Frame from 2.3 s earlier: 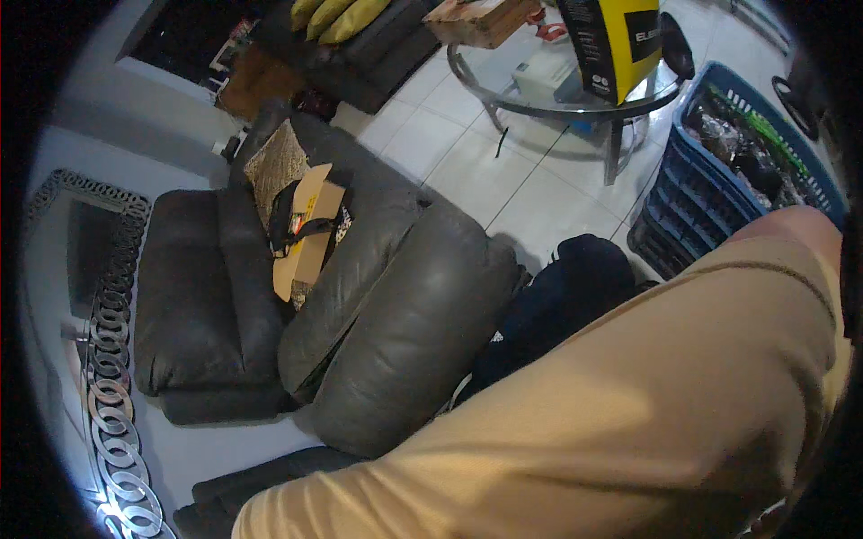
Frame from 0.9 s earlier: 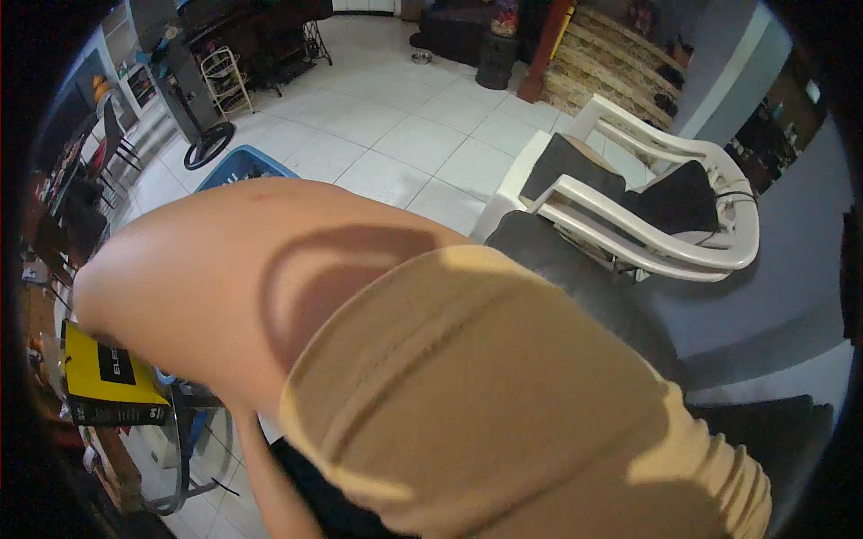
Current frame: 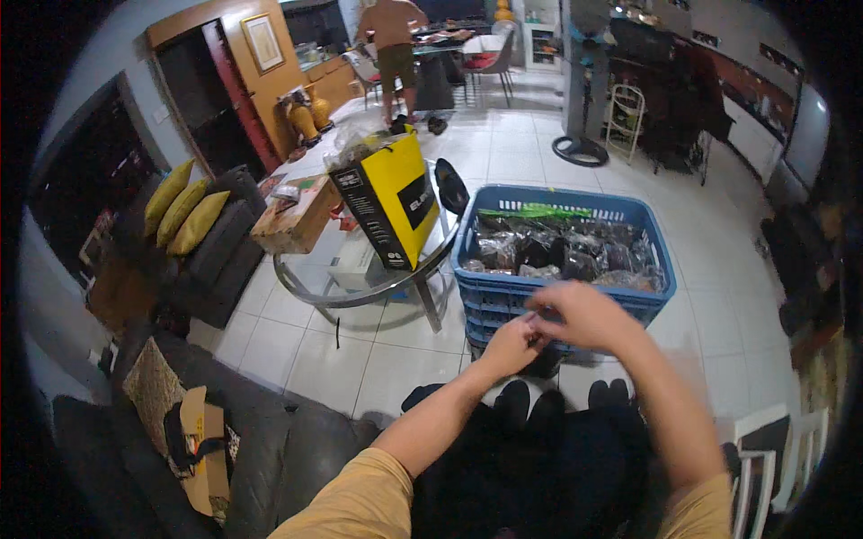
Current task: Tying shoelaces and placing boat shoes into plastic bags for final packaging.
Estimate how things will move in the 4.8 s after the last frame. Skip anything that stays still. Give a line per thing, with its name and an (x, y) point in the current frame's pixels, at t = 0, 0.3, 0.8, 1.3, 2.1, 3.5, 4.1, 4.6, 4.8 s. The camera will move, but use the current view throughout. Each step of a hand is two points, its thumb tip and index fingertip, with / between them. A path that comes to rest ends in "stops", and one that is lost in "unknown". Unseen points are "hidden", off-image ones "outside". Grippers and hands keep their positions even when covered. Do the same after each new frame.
left hand: (545, 336)/(544, 325) (532, 282)/(526, 276) (482, 269)/(497, 235) (516, 258)/(512, 241) (515, 270)/(521, 247) (481, 251)/(489, 235) (483, 259)/(485, 227) (472, 253)/(473, 237) (469, 274)/(485, 267)
right hand: (535, 323)/(532, 302) (527, 357)/(530, 344) (488, 409)/(489, 385) (491, 402)/(495, 378) (485, 399)/(491, 378) (480, 404)/(486, 384) stops

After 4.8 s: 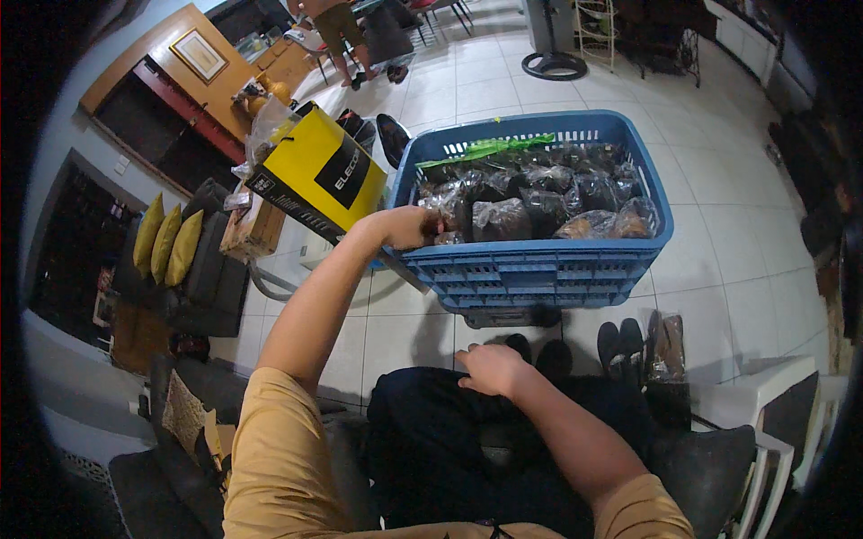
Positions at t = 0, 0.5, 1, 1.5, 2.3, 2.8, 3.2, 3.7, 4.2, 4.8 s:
clear plastic shoe bag: (446, 239) (447, 236) (441, 236) (432, 222) (434, 214) (456, 218) (444, 221) (409, 189) (420, 254) (485, 336)
tan boat shoe: hidden hidden hidden (445, 221) (452, 213) (464, 218) (458, 220) (456, 177) (511, 211) (552, 309)
tan boat shoe: hidden hidden hidden (414, 224) (418, 214) (442, 218) (433, 221) (414, 188) (425, 215) (458, 306)
left hand: (425, 241)/(445, 228) (418, 232)/(430, 227) (411, 244)/(425, 235) (414, 208)/(417, 207) (423, 179)/(420, 178) (435, 188)/(427, 194) (418, 197)/(415, 198) (403, 137)/(382, 118) (463, 276)/(422, 200) (486, 355)/(445, 286)
right hand: (462, 382)/(467, 361) (461, 382)/(466, 360) (459, 381)/(465, 359) (462, 373)/(465, 349) (462, 366)/(466, 340) (459, 329)/(461, 312) (482, 235)/(505, 185) (441, 157)/(467, 130) (485, 221)/(509, 173) (541, 329)/(554, 277)

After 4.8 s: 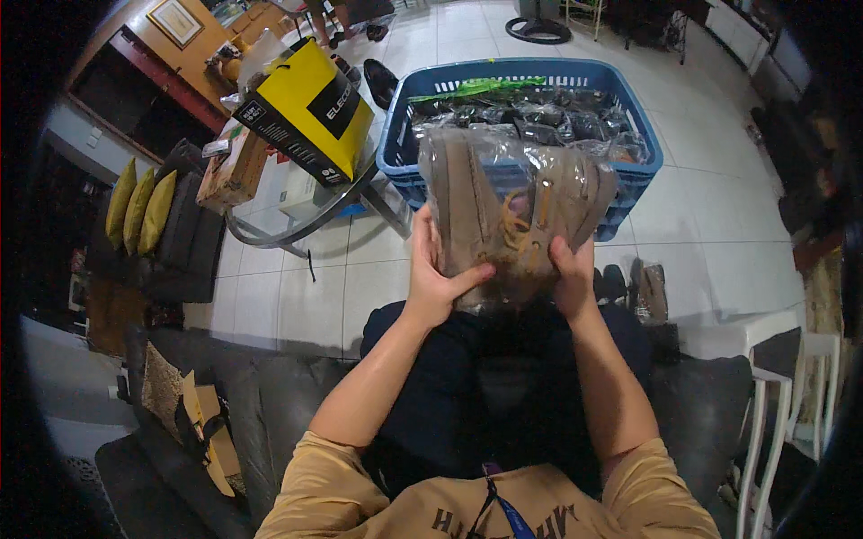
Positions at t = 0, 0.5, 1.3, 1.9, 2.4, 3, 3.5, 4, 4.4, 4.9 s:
clear plastic shoe bag: (512, 218) (466, 262) (617, 348) (638, 280) (634, 280) (630, 275) (582, 280) (558, 356) (529, 409) (532, 419)
tan boat shoe: (560, 218) (496, 253) (613, 354) (649, 289) (647, 288) (642, 282) (588, 289) (557, 371) (529, 420) (533, 432)
tan boat shoe: (465, 216) (434, 264) (560, 262) (627, 261) (624, 262) (619, 257) hidden hidden hidden hidden
left hand: (496, 265)/(450, 198) (395, 194)/(420, 195) (655, 303)/(648, 274) (586, 321)/(589, 289) (584, 295)/(582, 284) (582, 304)/(579, 281) (561, 293)/(561, 265) (552, 353)/(563, 320) (516, 412)/(525, 381) (510, 420)/(525, 383)
right hand: (553, 235)/(557, 194) (526, 221)/(479, 227) (691, 310)/(650, 272) (699, 282)/(670, 243) (700, 275)/(672, 243) (690, 268)/(659, 238) (640, 271)/(587, 258) (585, 373)/(598, 328) (546, 411)/(555, 381) (557, 408)/(560, 398)

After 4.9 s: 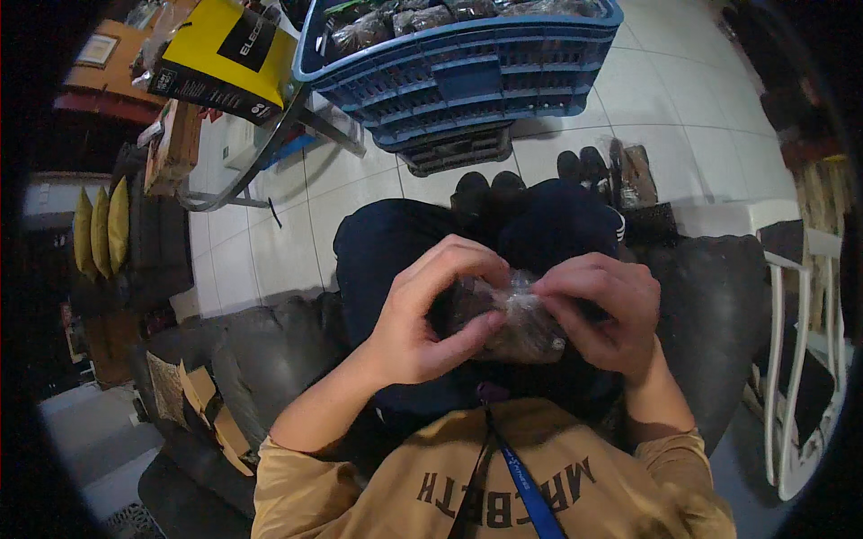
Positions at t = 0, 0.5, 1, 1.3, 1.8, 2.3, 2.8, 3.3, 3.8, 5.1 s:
clear plastic shoe bag: (515, 318) (500, 305) (491, 309) (488, 313) (506, 318) (485, 318) (469, 322) (469, 316) (472, 331) (488, 320)
tan boat shoe: (519, 334) hidden hidden hidden (500, 340) (481, 339) (461, 339) (469, 344) (477, 349) (492, 332)
left hand: (489, 324)/(496, 271) (490, 316)/(496, 271) (495, 326)/(507, 287) (490, 331)/(502, 290) (480, 325)/(490, 284) (462, 328)/(467, 293) (462, 273)/(451, 234) (459, 351)/(457, 281) (458, 359)/(486, 269) (430, 372)/(423, 346)
right hand: (544, 299)/(545, 285) (528, 315)/(544, 298) (524, 314)/(537, 297) (526, 318)/(528, 292) (550, 352)/(547, 292) (515, 328)/(520, 300) (506, 364)/(508, 351) (513, 360)/(501, 347) (509, 314)/(499, 296) (562, 296)/(558, 281)

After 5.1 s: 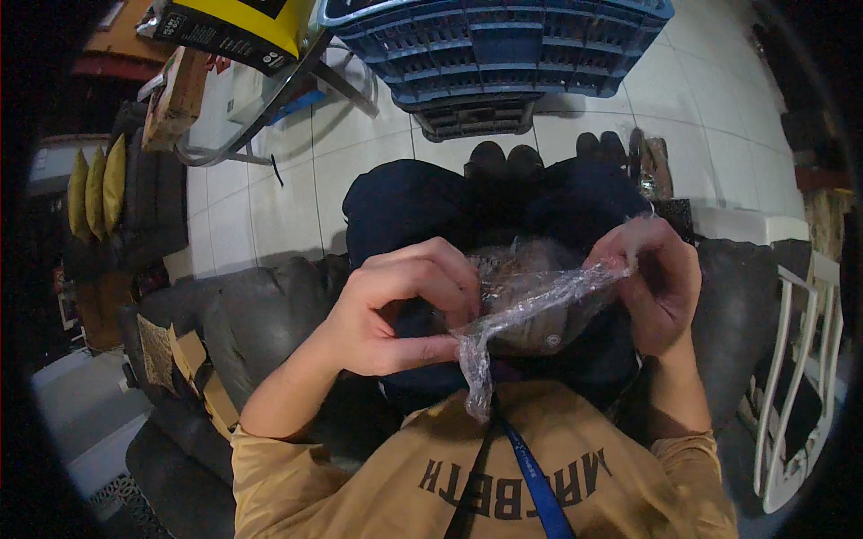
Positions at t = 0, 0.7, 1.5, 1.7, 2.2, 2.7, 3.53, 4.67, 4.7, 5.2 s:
clear plastic shoe bag: (529, 299) (510, 301) (491, 314) (501, 318) (557, 353) (582, 313) (552, 301) (442, 222) (441, 221) (454, 206)
tan boat shoe: (533, 313) (523, 303) (499, 296) (507, 303) (547, 293) (568, 287) (535, 266) (461, 187) (459, 189) (456, 167)
tan boat shoe: hidden hidden hidden hidden hidden (546, 329) (496, 324) (424, 269) (422, 271) (431, 266)
left hand: (459, 351)/(455, 323) (466, 332)/(453, 300) (418, 369)/(420, 338) (426, 388)/(432, 355) (714, 372)/(736, 353) (550, 236)/(538, 193) (465, 188)/(460, 189) (354, 145)/(366, 139) (351, 145)/(364, 137) (364, 189)/(347, 116)
right hand: (603, 281)/(604, 265) (566, 335)/(577, 300) (561, 409)/(570, 392) (562, 457)/(556, 447) (676, 359)/(696, 301) (624, 386)/(689, 277) (679, 331)/(715, 316) (544, 266)/(525, 187) (539, 264)/(525, 178) (536, 235)/(553, 162)

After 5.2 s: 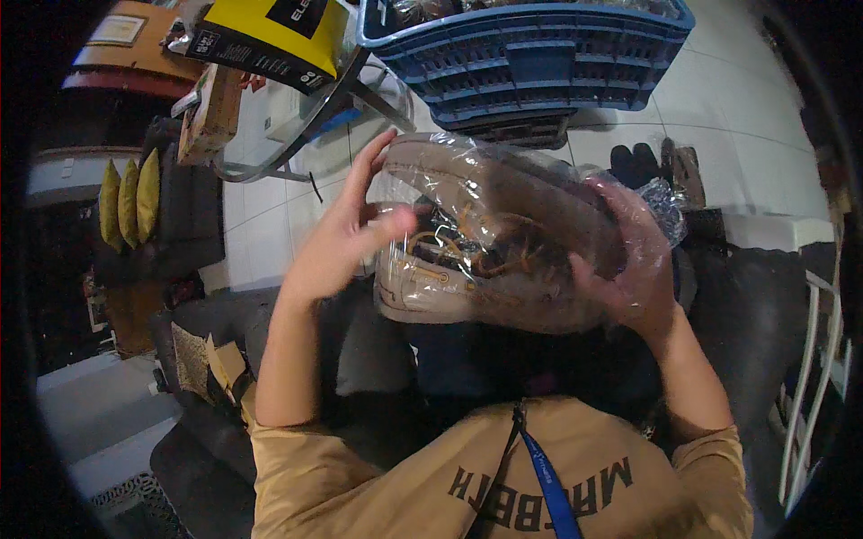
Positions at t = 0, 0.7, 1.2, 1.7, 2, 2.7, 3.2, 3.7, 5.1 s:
clear plastic shoe bag: (512, 232) (549, 269) (586, 294) (643, 350) (693, 404) (662, 409) stops
tan boat shoe: (502, 189) (546, 220) (612, 252) (777, 302) (809, 206) (681, 183) (651, 196) (638, 207) (674, 246)
tan boat shoe: (485, 286) (518, 315) (557, 329) (608, 383) (654, 418) (647, 411) stops
left hand: (415, 212)/(391, 139) (433, 197)/(424, 165) (427, 209)/(424, 198) (511, 400)/(566, 350) (591, 410)/(647, 357) (672, 238)/(637, 148) (658, 203)/(615, 117) (628, 213)/(615, 134) (660, 242)/(669, 221)
right hand: (578, 253)/(592, 182) (609, 283)/(615, 241) (712, 309)/(711, 267) unknown

